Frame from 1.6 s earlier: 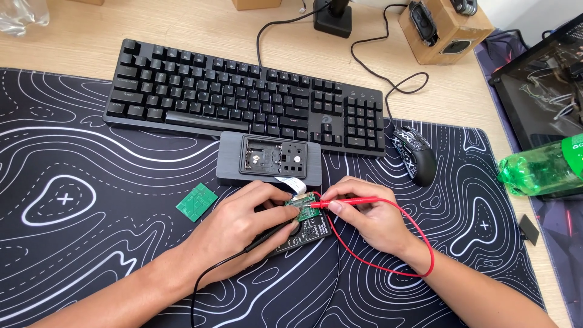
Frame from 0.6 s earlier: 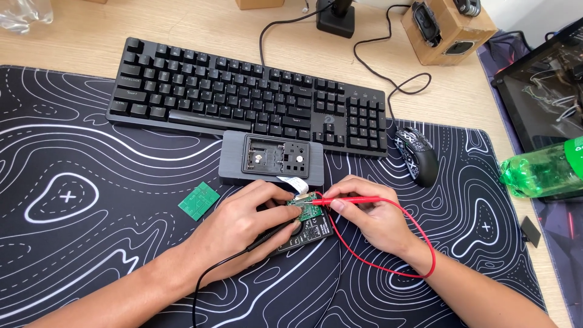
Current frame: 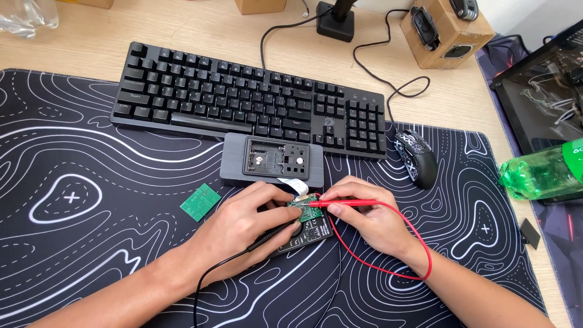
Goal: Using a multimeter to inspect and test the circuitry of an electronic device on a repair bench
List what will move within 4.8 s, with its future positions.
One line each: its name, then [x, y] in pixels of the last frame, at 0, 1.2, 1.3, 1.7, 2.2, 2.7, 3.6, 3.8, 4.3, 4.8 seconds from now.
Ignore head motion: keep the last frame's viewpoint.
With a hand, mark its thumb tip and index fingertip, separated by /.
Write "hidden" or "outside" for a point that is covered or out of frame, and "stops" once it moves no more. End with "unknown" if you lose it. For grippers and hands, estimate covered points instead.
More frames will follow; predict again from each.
left hand: [297, 227]/[301, 215] [306, 220]/[306, 204] [305, 220]/[307, 206] [298, 224]/[303, 212] [294, 222]/[300, 215] [293, 220]/[301, 213] [296, 222]/[300, 209] [296, 222]/[301, 208] [298, 220]/[302, 206] [295, 223]/[300, 214]

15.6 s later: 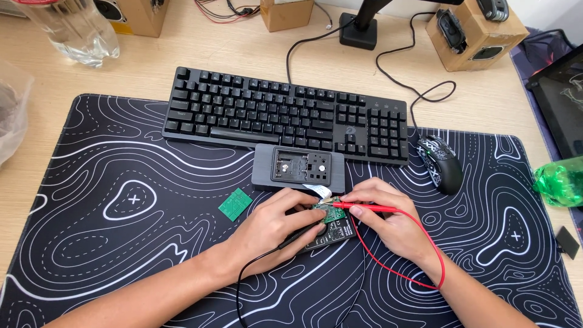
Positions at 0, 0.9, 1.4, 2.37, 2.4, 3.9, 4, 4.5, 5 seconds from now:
black multimeter probe: [298, 233] [298, 234] [298, 234] [296, 232] [296, 232] [287, 233] [289, 232] [284, 229] [296, 215]
left hand: [321, 228]/[326, 214] [321, 228]/[326, 215] [321, 227]/[325, 214] [324, 230]/[326, 214] [324, 229]/[326, 214] [303, 236]/[306, 216] [302, 236]/[307, 214] [305, 241]/[309, 226] [316, 216]/[321, 206]

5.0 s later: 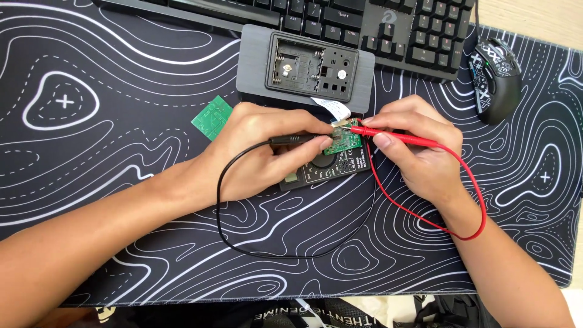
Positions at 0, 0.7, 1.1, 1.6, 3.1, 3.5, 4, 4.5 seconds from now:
right hand: [376, 133]/[370, 122] [367, 133]/[362, 122] [372, 130]/[365, 117] [375, 120]/[365, 115] [378, 111]/[358, 119] [379, 111]/[358, 120] [378, 109]/[359, 119] [372, 114]/[353, 123]

